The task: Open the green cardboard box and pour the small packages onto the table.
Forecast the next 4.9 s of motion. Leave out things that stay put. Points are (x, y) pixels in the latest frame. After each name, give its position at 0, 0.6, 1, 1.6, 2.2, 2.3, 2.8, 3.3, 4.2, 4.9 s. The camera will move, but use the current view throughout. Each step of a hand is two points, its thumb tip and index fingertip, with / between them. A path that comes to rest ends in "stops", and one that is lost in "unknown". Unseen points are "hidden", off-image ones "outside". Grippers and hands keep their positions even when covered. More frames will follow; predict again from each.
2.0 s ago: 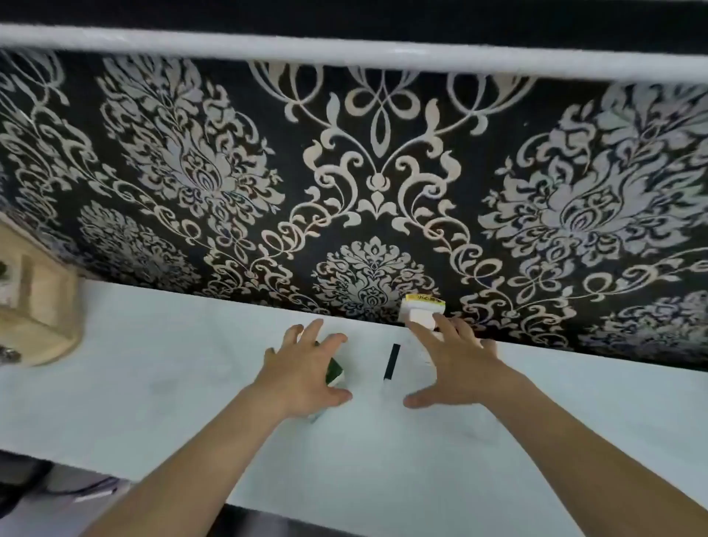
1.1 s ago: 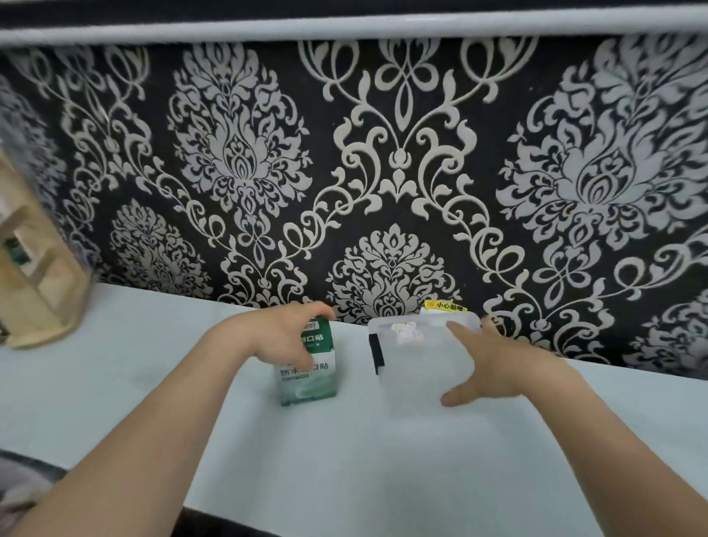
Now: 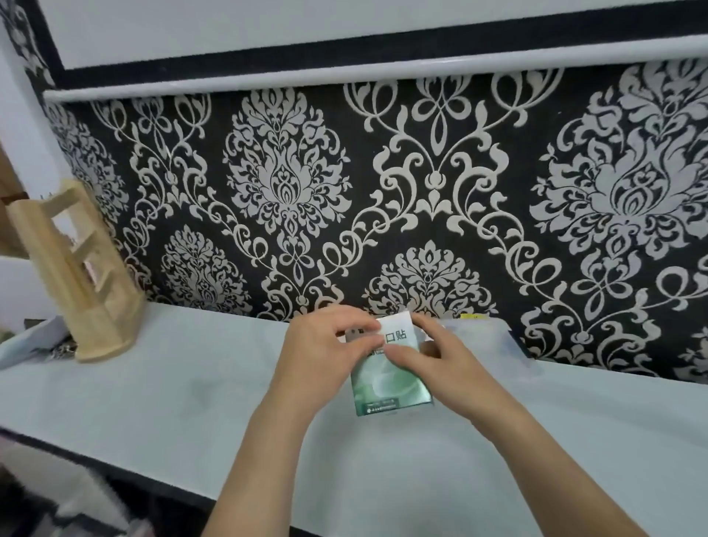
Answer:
green cardboard bandage box: (387, 368) (382, 372) (368, 376) (362, 389) (362, 394) (363, 395) (357, 386) (355, 380) (326, 349) (355, 338)
pile of small bandage packets: hidden hidden hidden hidden hidden hidden (356, 362) (354, 362) (342, 363) (355, 412)
left hand: (379, 339)/(383, 329) (360, 311)/(368, 321) (357, 375)/(352, 323) (337, 338)/(340, 352) (366, 340)/(349, 335) (369, 360)/(352, 341) (326, 348)/(324, 332) (364, 381)/(349, 331) (305, 382)/(315, 317) (325, 371)/(327, 300)
right hand: (385, 347)/(386, 320) (383, 360)/(388, 321) (377, 374)/(375, 323) (382, 385)/(368, 330) (381, 340)/(389, 324) (382, 341)/(394, 331) (379, 348)/(389, 382) (376, 341)/(375, 335) (376, 364)/(382, 371) (365, 375)/(373, 309)

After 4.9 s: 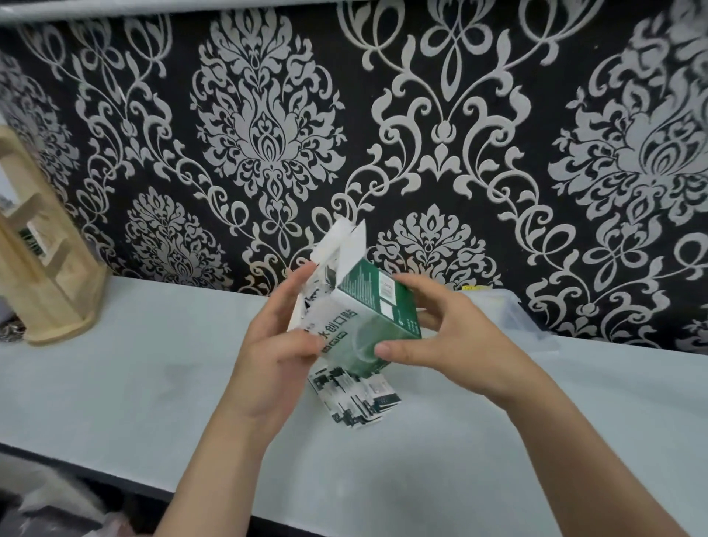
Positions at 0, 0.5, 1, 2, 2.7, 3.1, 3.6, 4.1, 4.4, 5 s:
green cardboard bandage box: (361, 312) (347, 332) (343, 330) (363, 328) (383, 315) (388, 324) (419, 344) (430, 349) (438, 334) (455, 311)
pile of small bandage packets: (354, 395) (354, 395) (354, 395) (322, 385) (315, 360) (320, 366) (343, 381) (344, 380) (350, 386) (363, 387)
left hand: (326, 352)/(324, 268) (316, 353)/(328, 328) (308, 335)/(314, 326) (303, 392)/(313, 342) (269, 368)/(288, 340) (325, 365)/(323, 329) (345, 393)/(350, 341) (317, 387)/(334, 355) (365, 387)/(374, 332) (376, 403)/(378, 351)
right hand: (373, 355)/(379, 278) (381, 346)/(361, 278) (386, 338)/(354, 291) (407, 329)/(369, 284) (400, 341)/(393, 290) (400, 356)/(396, 300) (430, 380)/(427, 322) (447, 379)/(435, 322) (455, 368)/(440, 307) (466, 348)/(467, 287)

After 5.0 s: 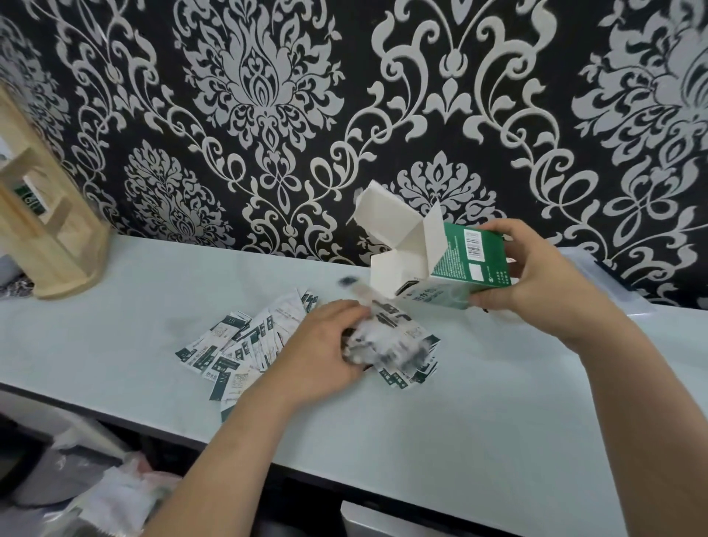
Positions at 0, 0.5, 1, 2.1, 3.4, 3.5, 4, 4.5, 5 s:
green cardboard bandage box: (456, 264) (451, 270) (427, 274) (451, 257) (443, 262) (451, 260) (463, 263) (491, 253) (511, 235)
pile of small bandage packets: (360, 341) (348, 349) (316, 352) stops
left hand: (373, 357)/(375, 306) (351, 304)/(332, 334) (398, 334)/(412, 296) (375, 336)/(380, 284) (402, 275)/(403, 263) (403, 283)/(401, 264) (412, 303)/(411, 275) (425, 321)/(417, 306) (440, 227)/(423, 220)
right hand: (466, 303)/(469, 238) (459, 295)/(459, 236) (431, 298)/(430, 240) (462, 278)/(456, 222) (473, 243)/(470, 235) (484, 240)/(487, 221) (499, 226)/(496, 207) (531, 215)/(519, 204) (539, 233)/(528, 231)

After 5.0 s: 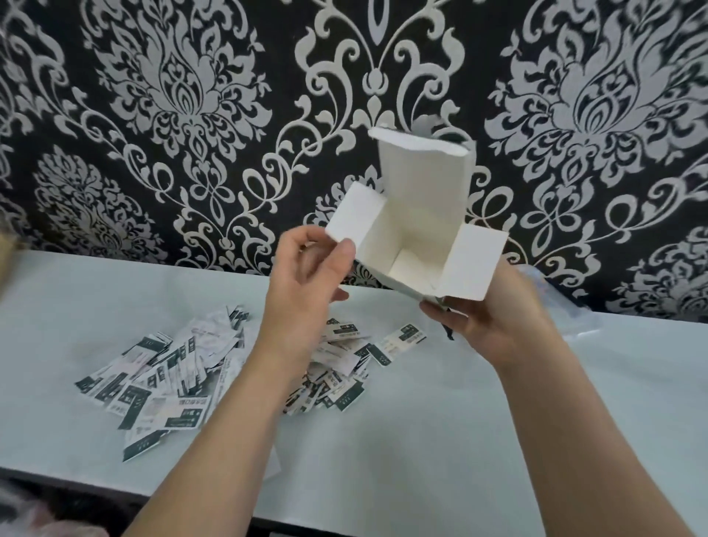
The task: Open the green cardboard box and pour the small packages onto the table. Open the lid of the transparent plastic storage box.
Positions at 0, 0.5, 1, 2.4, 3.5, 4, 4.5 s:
green cardboard bandage box: (420, 249) (324, 243) (313, 273) stops
clear plastic storage box with black latches: (525, 316) (525, 316) (525, 316) (503, 341) (504, 382) (491, 371) (483, 370)
clear plastic lid with sticker: (540, 299) (540, 299) (540, 299) (540, 299) (540, 367) (548, 347) (620, 374)
left hand: (352, 242)/(338, 234) (284, 223)/(279, 254) (276, 260)/(268, 238) (424, 298)/(430, 276) (415, 341)/(437, 337) (396, 341)/(420, 352) (393, 347)/(425, 340)
right hand: (452, 246)/(441, 244) (344, 261)/(339, 245) (340, 250)/(336, 284) (592, 291)/(582, 274) (497, 421)/(472, 294) (498, 403)/(466, 289) (547, 360)/(579, 318)

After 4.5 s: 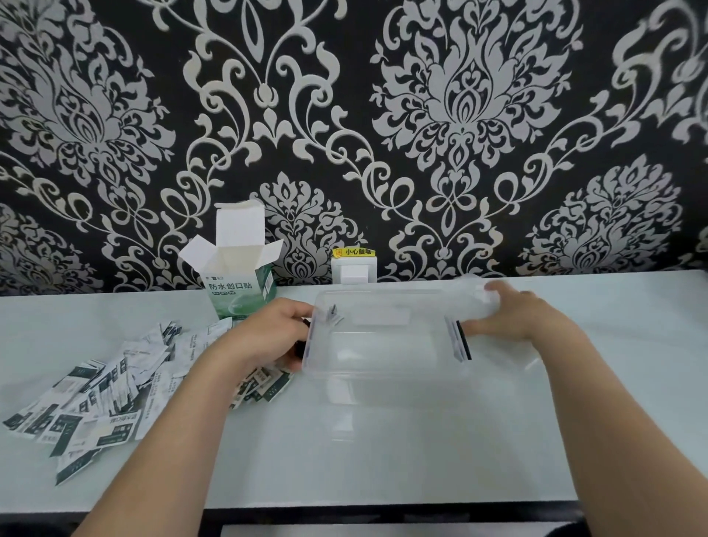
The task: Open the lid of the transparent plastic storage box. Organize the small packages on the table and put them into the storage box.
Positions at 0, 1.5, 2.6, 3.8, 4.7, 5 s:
clear plastic storage box with black latches: (384, 343) (401, 340) stops
small stack of bandage packets: hidden (246, 346) (299, 251) (286, 281) (298, 272) (279, 311)
left hand: (312, 336)/(339, 326) (219, 370)/(238, 343) (261, 321)/(256, 312) (267, 284)/(268, 282) (257, 280)/(249, 261) (252, 290)/(272, 258)
right hand: (447, 326)/(483, 285) (265, 366)/(248, 350) (313, 261)/(290, 250) (283, 243)/(266, 274) (305, 249)/(290, 259) (262, 267)/(242, 305)

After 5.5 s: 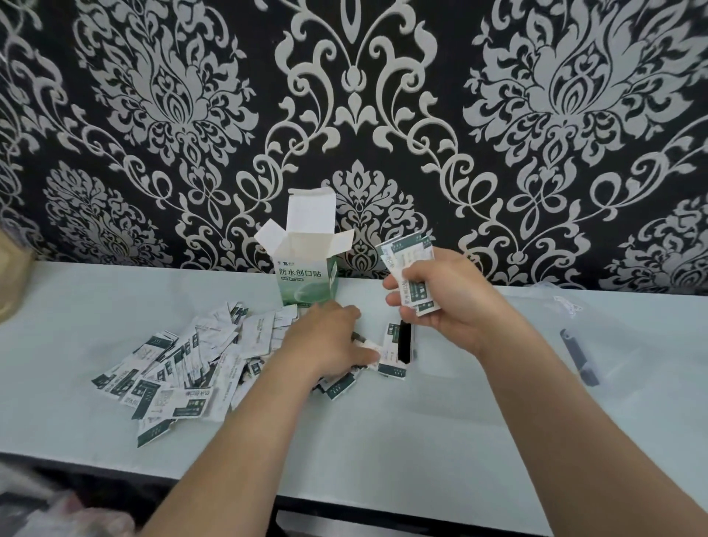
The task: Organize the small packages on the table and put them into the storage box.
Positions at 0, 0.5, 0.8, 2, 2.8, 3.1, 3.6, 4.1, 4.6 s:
small stack of bandage packets: (410, 271) (406, 273) (427, 265) (396, 276) (424, 265) (433, 266) (460, 260) (431, 259) (417, 302)
left hand: (378, 353)/(356, 318) (360, 342)/(379, 308) (321, 302)/(338, 256) (424, 329)/(415, 241) (419, 381)/(420, 336) (421, 376)/(423, 334) (376, 290)/(385, 292) (421, 269)/(433, 214) (403, 280)/(422, 251)
right hand: (406, 274)/(390, 260) (399, 276)/(384, 265) (415, 244)/(402, 260) (392, 294)/(383, 290) (424, 272)/(417, 285) (432, 274)/(425, 286) (448, 248)/(433, 251) (425, 242)/(393, 240) (404, 285)/(391, 299)

